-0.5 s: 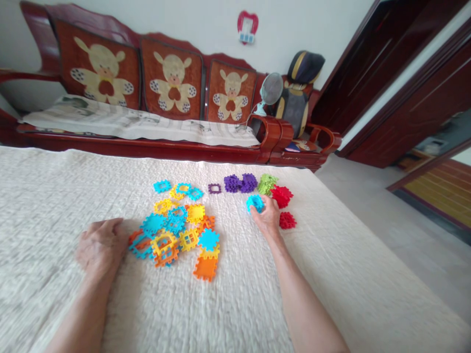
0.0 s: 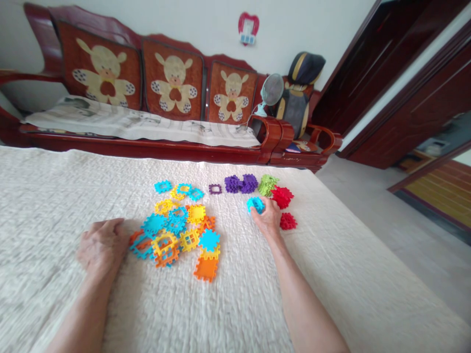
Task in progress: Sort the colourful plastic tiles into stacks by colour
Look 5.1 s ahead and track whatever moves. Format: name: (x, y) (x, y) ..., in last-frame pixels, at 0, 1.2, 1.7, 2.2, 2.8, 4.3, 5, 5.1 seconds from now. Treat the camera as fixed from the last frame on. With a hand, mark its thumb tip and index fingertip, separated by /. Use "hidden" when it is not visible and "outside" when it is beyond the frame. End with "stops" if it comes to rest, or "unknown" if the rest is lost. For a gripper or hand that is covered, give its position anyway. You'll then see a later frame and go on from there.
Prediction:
left hand: (121, 225)/(122, 222) (119, 224)/(125, 218) (118, 230)/(127, 222) (115, 283)/(122, 263) (115, 294)/(121, 279) (124, 272)/(125, 266) stops
right hand: (254, 207)/(259, 198) (230, 218)/(226, 214) (233, 217)/(228, 215) unknown

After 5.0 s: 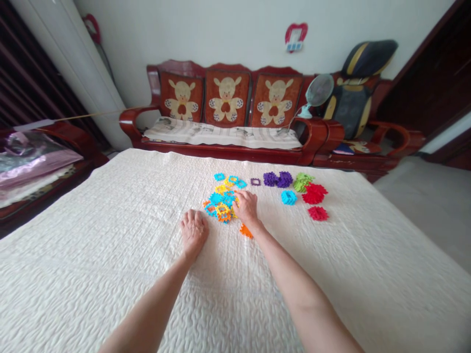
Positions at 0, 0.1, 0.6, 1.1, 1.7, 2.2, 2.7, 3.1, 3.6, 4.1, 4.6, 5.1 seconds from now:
blue window tile: (230, 195) (232, 196) (246, 199) (256, 210) (254, 217) (249, 218) (254, 216) (291, 195) stops
right hand: (235, 203)/(233, 197) (231, 201)/(228, 195) (251, 196)/(248, 194) (261, 213)/(259, 208) (258, 214)/(255, 210) (251, 219)/(257, 212) (252, 218)/(259, 209) (290, 198)/(294, 190) (288, 197)/(293, 191) (274, 215)/(273, 207) (249, 227)/(252, 214) (250, 223)/(249, 216)

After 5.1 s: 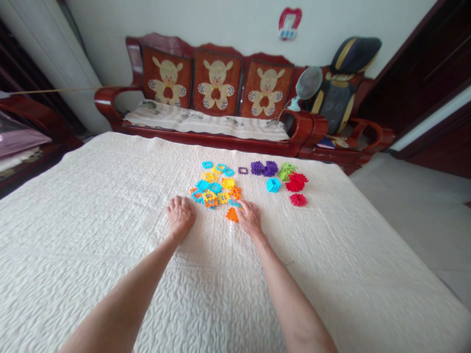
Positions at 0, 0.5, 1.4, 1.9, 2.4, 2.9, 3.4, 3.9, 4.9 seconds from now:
blue lattice tile: (216, 187) (216, 187) (216, 187) (210, 192) (211, 190) (247, 195) (252, 202) (253, 201) (274, 182)
right hand: (236, 208)/(235, 202) (235, 211)/(235, 205) (217, 193)/(212, 189) (214, 196)/(211, 193) (213, 195)/(211, 191) (252, 196)/(246, 196) (251, 205)/(256, 198) (251, 205)/(257, 201) (274, 184)/(280, 182)

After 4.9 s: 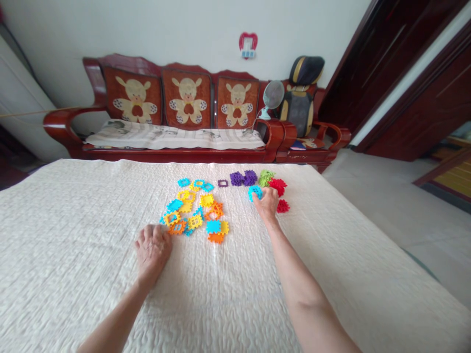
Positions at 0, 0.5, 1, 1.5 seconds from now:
right hand: (254, 193)/(260, 190) (235, 223)/(232, 220) stops

